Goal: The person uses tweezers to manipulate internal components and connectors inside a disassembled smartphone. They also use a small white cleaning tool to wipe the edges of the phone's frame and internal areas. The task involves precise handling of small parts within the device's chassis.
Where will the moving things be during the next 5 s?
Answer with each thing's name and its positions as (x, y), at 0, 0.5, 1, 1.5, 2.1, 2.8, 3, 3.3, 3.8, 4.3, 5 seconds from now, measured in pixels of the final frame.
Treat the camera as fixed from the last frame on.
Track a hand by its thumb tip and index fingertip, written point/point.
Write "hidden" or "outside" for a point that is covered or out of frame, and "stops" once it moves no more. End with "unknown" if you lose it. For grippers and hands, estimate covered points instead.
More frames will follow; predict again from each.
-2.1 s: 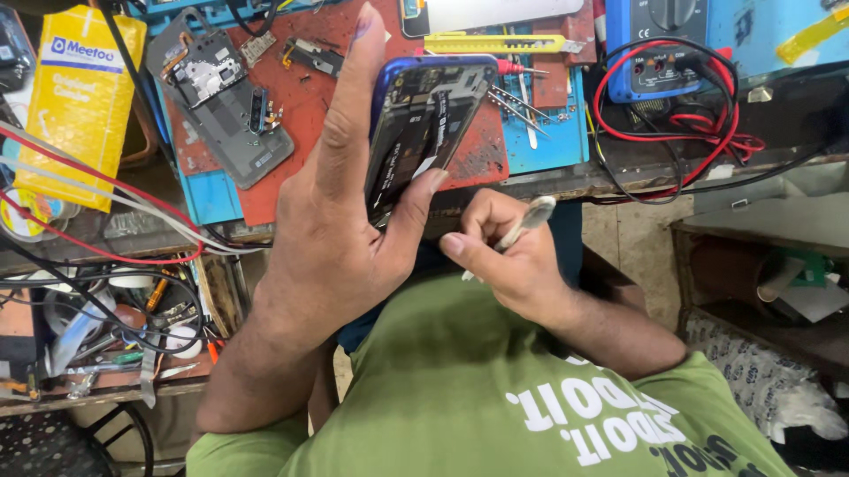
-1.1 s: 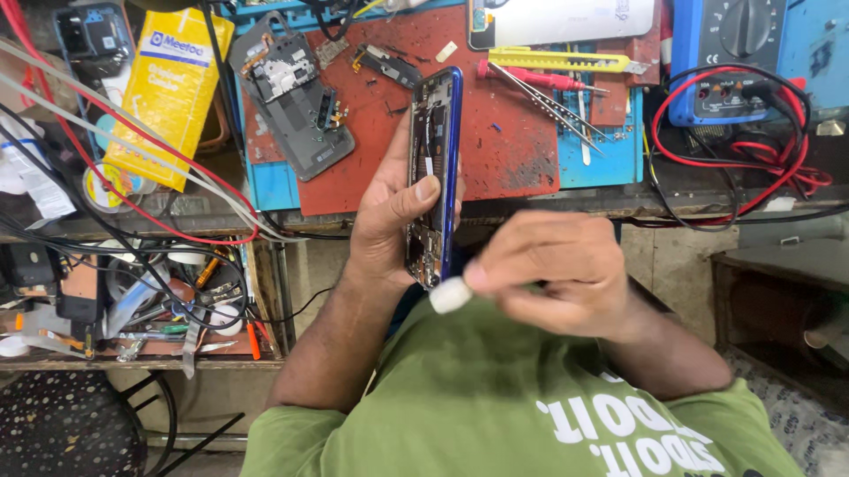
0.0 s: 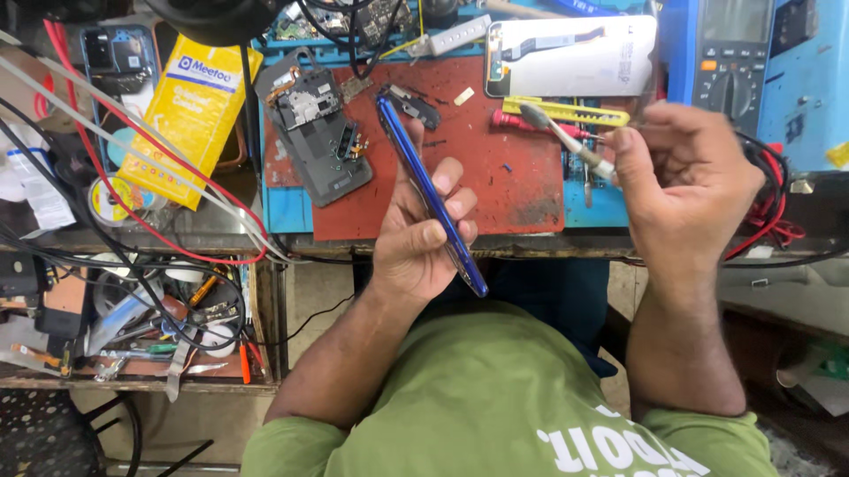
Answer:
blue opened smartphone: (431, 195) (427, 205) (426, 212) (425, 211) (425, 207) (424, 205) (425, 204) (426, 201) (479, 246) (434, 184) (421, 188)
long metal tweezers: (582, 226) (605, 328) (593, 339) (587, 337) (578, 332) (574, 323) (572, 323) (574, 316) (712, 269) (622, 273) (606, 270)
left hand: (444, 237)/(415, 123) (450, 247)/(405, 129) (465, 256)/(408, 151) (462, 253)/(408, 149) (457, 249)/(406, 144) (454, 245)/(403, 141) (454, 243)/(403, 139) (456, 237)/(404, 134) (514, 253)/(483, 156) (486, 226)/(410, 124) (473, 228)/(393, 129)
right hand: (615, 134)/(638, 114) (540, 296)/(560, 291) (515, 294)/(542, 293) (518, 291)/(539, 294) (521, 293)/(546, 298) (516, 287)/(541, 293) (515, 286)/(539, 292) (518, 283)/(544, 284) (649, 232)/(691, 233) (566, 263)/(591, 255) (551, 264)/(573, 259)

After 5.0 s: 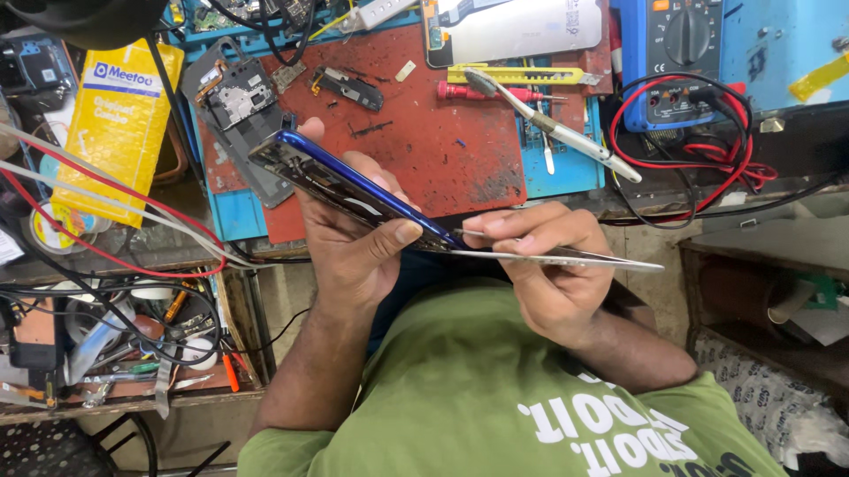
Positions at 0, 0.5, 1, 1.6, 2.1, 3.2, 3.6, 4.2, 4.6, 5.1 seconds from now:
blue opened smartphone: (356, 191) (349, 198) (350, 214) (354, 211) (362, 195) (338, 219) (290, 234) stops
white toothbrush: (554, 127) (554, 127) (554, 127) (554, 127) (541, 126) (524, 129) (500, 54) (504, 96) (507, 123) (507, 123)
long metal tweezers: (554, 257) (600, 259) (524, 245) (590, 154) (436, 60) stops
black speaker module: (350, 87) (350, 87) (350, 87) (350, 87) (350, 87) (350, 87) (350, 87) (350, 87) (346, 90) (379, 93)
left hand: (416, 227)/(318, 132) (419, 229)/(312, 142) (423, 244)/(316, 158) (390, 248)/(320, 140) (378, 237)/(340, 125) (355, 244)/(314, 158) (309, 246)/(253, 194) (296, 247)/(230, 201) (307, 243)/(237, 196) (305, 241)/(234, 196)
right hand: (503, 254)/(522, 248) (533, 242)/(544, 242) (479, 226)/(486, 220) (570, 130)/(571, 100) (523, 134)/(531, 110) (529, 162)/(509, 153) (500, 62)/(485, 51) (424, 98)/(420, 97) (356, 122)/(355, 96) (361, 107)/(356, 98)

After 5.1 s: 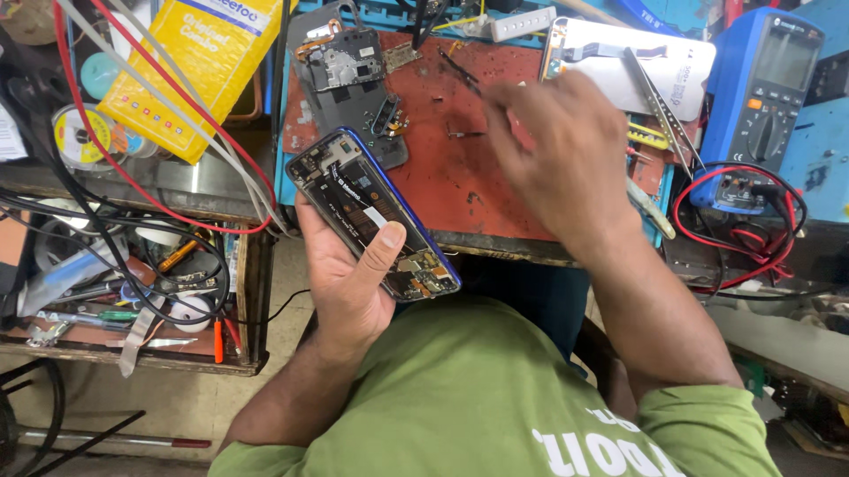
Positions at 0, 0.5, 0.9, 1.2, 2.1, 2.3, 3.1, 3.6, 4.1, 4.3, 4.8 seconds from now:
blue opened smartphone: (373, 216) (372, 212) (375, 208) (387, 208) (466, 196) (469, 197) (477, 210) (466, 217) stops
black speaker module: (486, 101) (458, 173) stops
tiny dark side button: hidden hidden hidden hidden (580, 211) (582, 210) (539, 248) (522, 242) (523, 242) (522, 242) hidden
left hand: (396, 230)/(327, 161) (398, 226)/(326, 161) (401, 225)/(329, 165) (415, 226)/(342, 169) (494, 230)/(421, 147) (497, 232)/(423, 144) (508, 242)/(425, 135) (497, 247)/(407, 144) (495, 248)/(401, 158) (495, 249)/(403, 157) (497, 248)/(415, 149)
right hand: (493, 112)/(495, 103) (487, 151)/(477, 137) (453, 100)/(450, 76) (529, 101)/(539, 89) (593, 219)/(619, 184) (595, 219)/(620, 183) (561, 248)/(580, 217) (546, 253)/(561, 223) (541, 256)/(558, 229) (538, 257)/(548, 233) (534, 264)/(543, 244)

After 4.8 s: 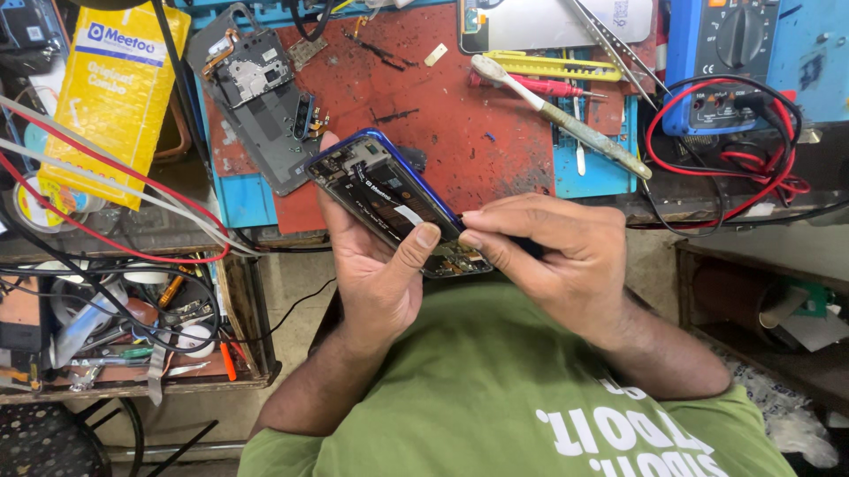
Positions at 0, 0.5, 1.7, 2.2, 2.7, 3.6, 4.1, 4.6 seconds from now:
blue opened smartphone: (395, 205) (397, 207) (418, 200) (413, 200) (407, 175) (393, 148) (386, 146) (380, 146)
left hand: (432, 230)/(332, 143) (438, 230)/(337, 149) (448, 227)/(363, 136) (451, 227)/(355, 142) (449, 203)/(352, 110) (421, 170)/(369, 84) (429, 171)/(337, 87) (422, 175)/(322, 92)
right hand: (473, 239)/(475, 217) (475, 240)/(477, 217) (497, 213)/(487, 208) (494, 231)/(493, 217) (488, 197)/(491, 194) (474, 177)/(470, 162) (471, 173)/(478, 152) (488, 163)/(510, 129)

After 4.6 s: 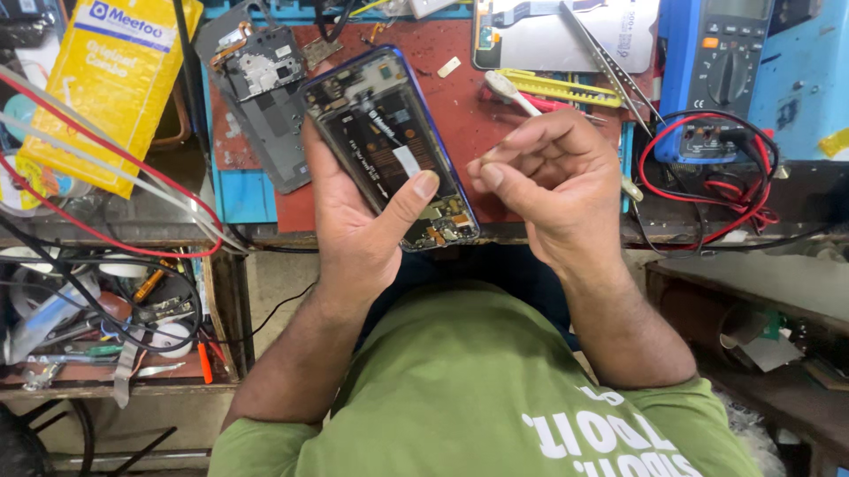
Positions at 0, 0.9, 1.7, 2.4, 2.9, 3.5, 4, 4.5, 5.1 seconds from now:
blue opened smartphone: (390, 148) (388, 160) (393, 164) (391, 159) (398, 161) (399, 163) (398, 161) (392, 157) (386, 160)
left hand: (430, 179)/(336, 92) (431, 188)/(316, 110) (435, 192)/(321, 115) (430, 189)/(335, 96) (423, 189)/(362, 91) (419, 188)/(362, 86) (421, 188)/(360, 88) (418, 185)/(352, 94) (427, 185)/(315, 116)
right hand: (492, 171)/(516, 140) (479, 182)/(505, 141) (481, 190)/(491, 167) (476, 199)/(473, 178) (464, 191)/(459, 186) (467, 201)/(461, 183) (466, 198)/(468, 182) (467, 195)/(465, 178) (470, 185)/(469, 177)

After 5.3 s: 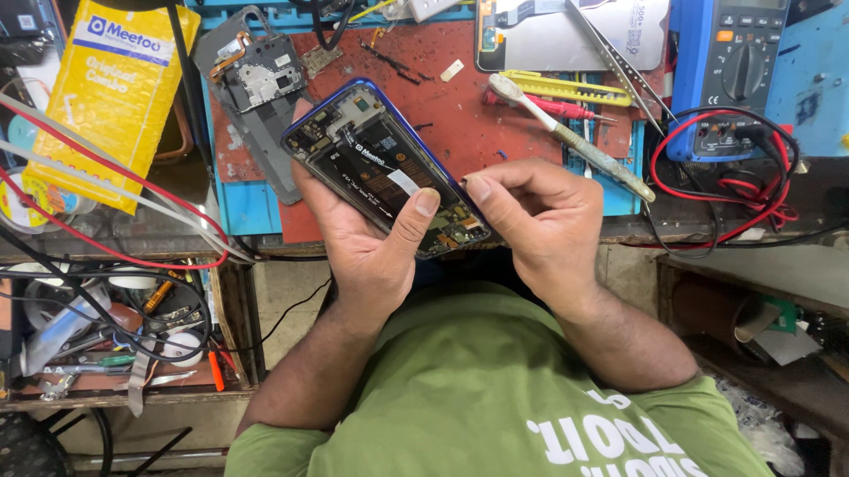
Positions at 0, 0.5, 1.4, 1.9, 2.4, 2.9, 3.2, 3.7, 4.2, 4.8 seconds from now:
blue opened smartphone: (386, 168) (376, 181) (344, 224) (335, 244) (381, 282) (424, 277) (424, 277) (423, 279) (414, 282) (412, 281)
long metal tweezers: (621, 64) (621, 64) (621, 64) (621, 64) (621, 64) (610, 76) (708, 87) (586, 319) (564, 322) (563, 313)
tiny dark side button: (464, 179) (480, 189) hidden hidden (462, 186) stops
left hand: (426, 194)/(310, 125) (399, 210)/(315, 120) (345, 249)/(277, 113) (345, 263)/(291, 195) (399, 300)/(349, 280) (389, 273)/(388, 275) (393, 271)/(391, 279) (397, 268)/(392, 279) (395, 271)/(392, 280) (389, 275)/(390, 278)
right hand: (479, 187)/(476, 183) (495, 194)/(492, 192) (516, 193)/(532, 189) (484, 211)/(455, 189) (635, 168)/(630, 147) (632, 121)/(639, 83) (689, 124)/(704, 89) (521, 301)/(535, 300) (499, 300)/(513, 305) (508, 300)/(522, 298)

